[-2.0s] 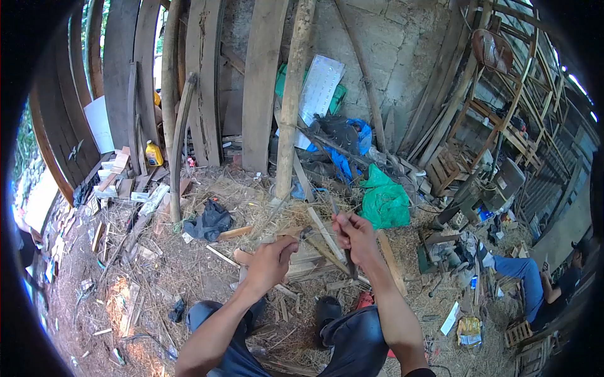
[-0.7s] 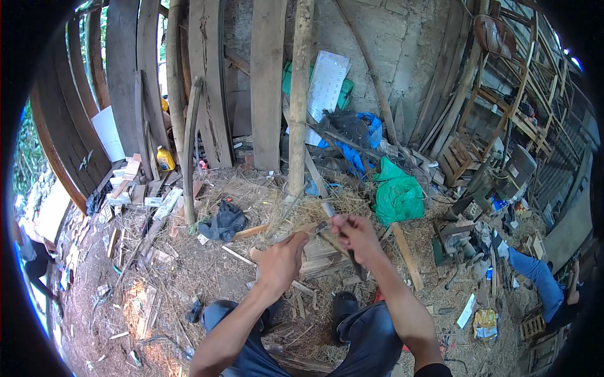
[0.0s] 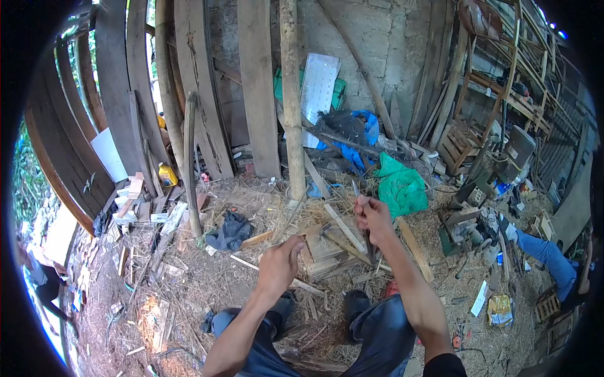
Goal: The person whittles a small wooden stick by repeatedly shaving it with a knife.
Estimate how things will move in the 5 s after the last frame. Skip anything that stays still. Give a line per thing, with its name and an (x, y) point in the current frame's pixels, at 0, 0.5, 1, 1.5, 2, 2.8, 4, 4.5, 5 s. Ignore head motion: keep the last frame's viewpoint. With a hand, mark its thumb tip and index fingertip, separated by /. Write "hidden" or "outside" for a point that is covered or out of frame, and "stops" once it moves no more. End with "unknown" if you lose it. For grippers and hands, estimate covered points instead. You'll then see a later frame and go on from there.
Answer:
knife with dark handle: (364, 222) (347, 238) (349, 229) (356, 224) (364, 228) (343, 243) (354, 216) (338, 221) (343, 222)
left hand: (299, 248)/(300, 245) (305, 247)/(306, 242) (302, 247)/(303, 244) (304, 249)/(306, 246) (296, 247)/(297, 245) (310, 247)/(311, 251) (300, 237)/(303, 238) stops
right hand: (355, 199)/(352, 204) (339, 212)/(335, 219) (340, 208)/(335, 215) (347, 204)/(344, 212) (360, 204)/(353, 206) (336, 219)/(331, 223) (350, 203)/(346, 204) (341, 212)/(341, 220) (332, 217)/(337, 228)

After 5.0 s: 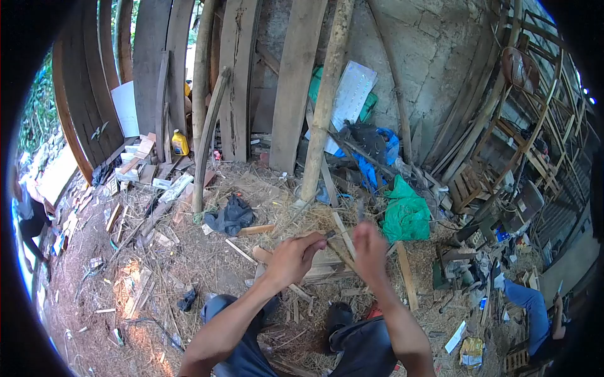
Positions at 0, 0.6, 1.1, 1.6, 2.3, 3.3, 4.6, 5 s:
knife with dark handle: (363, 236) (348, 237) (353, 227) (340, 246) (338, 244) (342, 244) (379, 242) (378, 231)
thin wooden stick: (334, 237) (331, 240) (338, 235) (333, 241) (308, 236) (319, 234) (349, 248) (344, 201)
left hand: (320, 244)/(324, 240) (320, 242)/(323, 243) (327, 241)/(327, 245) (327, 241)/(328, 244) (300, 217)/(303, 218) (311, 219)/(314, 221) (340, 262)/(342, 258) (328, 238)/(330, 232)
right hand: (356, 228)/(355, 240) (347, 234)/(347, 237) (346, 235)/(346, 234) (340, 240)/(341, 242) (328, 246)/(333, 244) (328, 241)/(333, 235) (369, 223)/(375, 214) (385, 216)/(365, 218)

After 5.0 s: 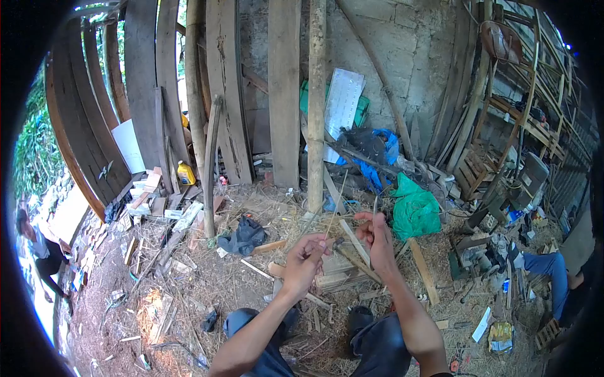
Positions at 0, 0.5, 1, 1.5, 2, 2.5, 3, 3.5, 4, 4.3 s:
knife with dark handle: (373, 231) (355, 242) (360, 248) (357, 256) (368, 251) (386, 239) (362, 254) (369, 252) (379, 245) (376, 243)
thin wooden stick: (336, 207) (337, 240) (341, 241) (338, 247) (343, 246) (341, 244) (341, 248) (343, 247) (332, 232) (343, 238)
left hand: (325, 244)/(327, 238) (327, 252)/(329, 243) (328, 253)/(328, 252) (325, 255)/(325, 255) (330, 258)/(333, 258) (316, 253)/(320, 255) (325, 257)/(328, 258) (327, 259)/(330, 260) (307, 245)/(307, 248) (320, 248)/(318, 247)
right hand: (377, 216)/(359, 220) (357, 228)/(345, 223) (358, 230)/(351, 229) (351, 236)/(351, 239) (358, 232)/(357, 235) (386, 218)/(382, 218) (354, 235)/(351, 236) (357, 233)/(356, 237) (378, 223)/(374, 220) (370, 222)/(364, 220)

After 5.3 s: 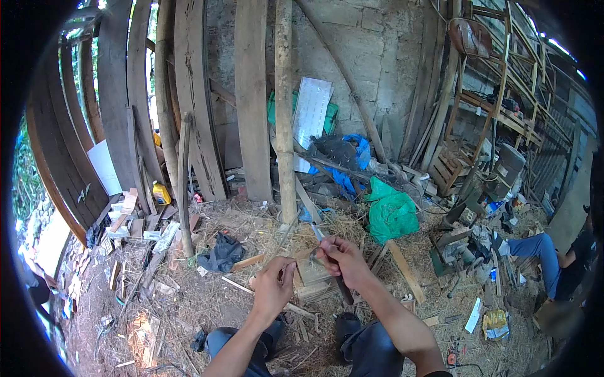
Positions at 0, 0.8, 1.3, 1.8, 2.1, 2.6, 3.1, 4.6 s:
knife with dark handle: (332, 263) (328, 267) (346, 256) (382, 241) (326, 268) (358, 245) (329, 264) (345, 253)
right hand: (328, 240)/(324, 244) (319, 249)/(314, 253) (335, 242)/(331, 247) (376, 218)/(370, 221) (318, 251)/(311, 247) (353, 229)/(347, 230) (322, 246)/(315, 242) (338, 237)/(332, 240)

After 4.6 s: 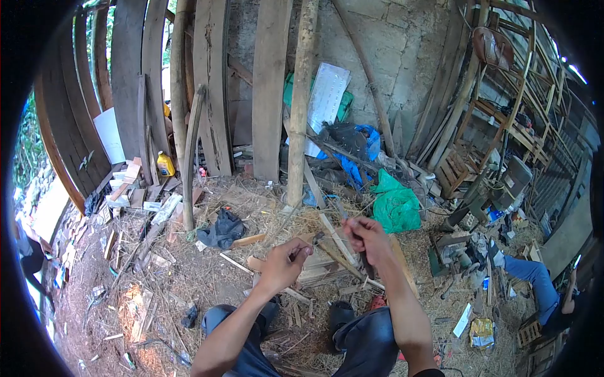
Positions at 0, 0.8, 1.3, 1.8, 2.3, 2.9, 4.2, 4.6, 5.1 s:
knife with dark handle: (356, 238) (352, 241) (378, 235) (341, 249) (337, 254) (380, 231) (328, 248) (333, 249) (344, 250)
thin wooden stick: (326, 238) (326, 237) (335, 232) (319, 237) (319, 240) (326, 233) (270, 216) (317, 239) (326, 241)
left hand: (307, 250)/(308, 250) (303, 249)/(305, 248) (299, 251)/(301, 251) (303, 248)/(305, 250) (305, 249)/(305, 251) (296, 250)/(298, 249) (271, 221)/(274, 220) (312, 246)/(315, 245) (315, 250)/(314, 248)
right hand: (352, 221)/(344, 224) (345, 225)/(336, 223) (376, 212)/(369, 211) (334, 228)/(327, 229) (333, 234)/(328, 238) (381, 210)/(376, 211) (319, 248)/(314, 246) (329, 232)/(320, 230) (336, 231)/(333, 238)

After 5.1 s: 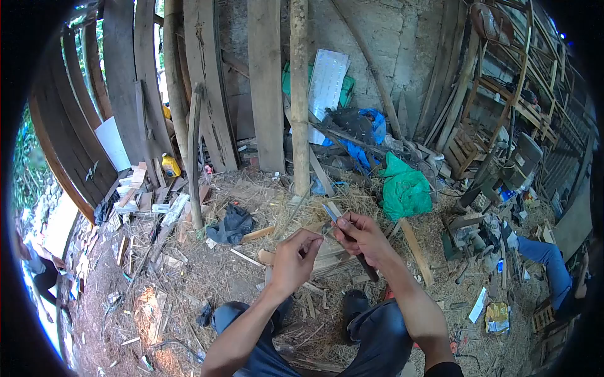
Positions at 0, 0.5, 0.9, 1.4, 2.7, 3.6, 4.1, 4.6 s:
knife with dark handle: (350, 240) (355, 237) (352, 238) (354, 232) (351, 236) (346, 237) (381, 214) (364, 219)
right hand: (341, 220)/(338, 228) (355, 208)/(351, 213) (348, 214)/(342, 211) (347, 211)/(345, 218) (343, 217)/(342, 226) (342, 217)/(333, 219) (373, 199)/(366, 207) (350, 213)/(350, 212)

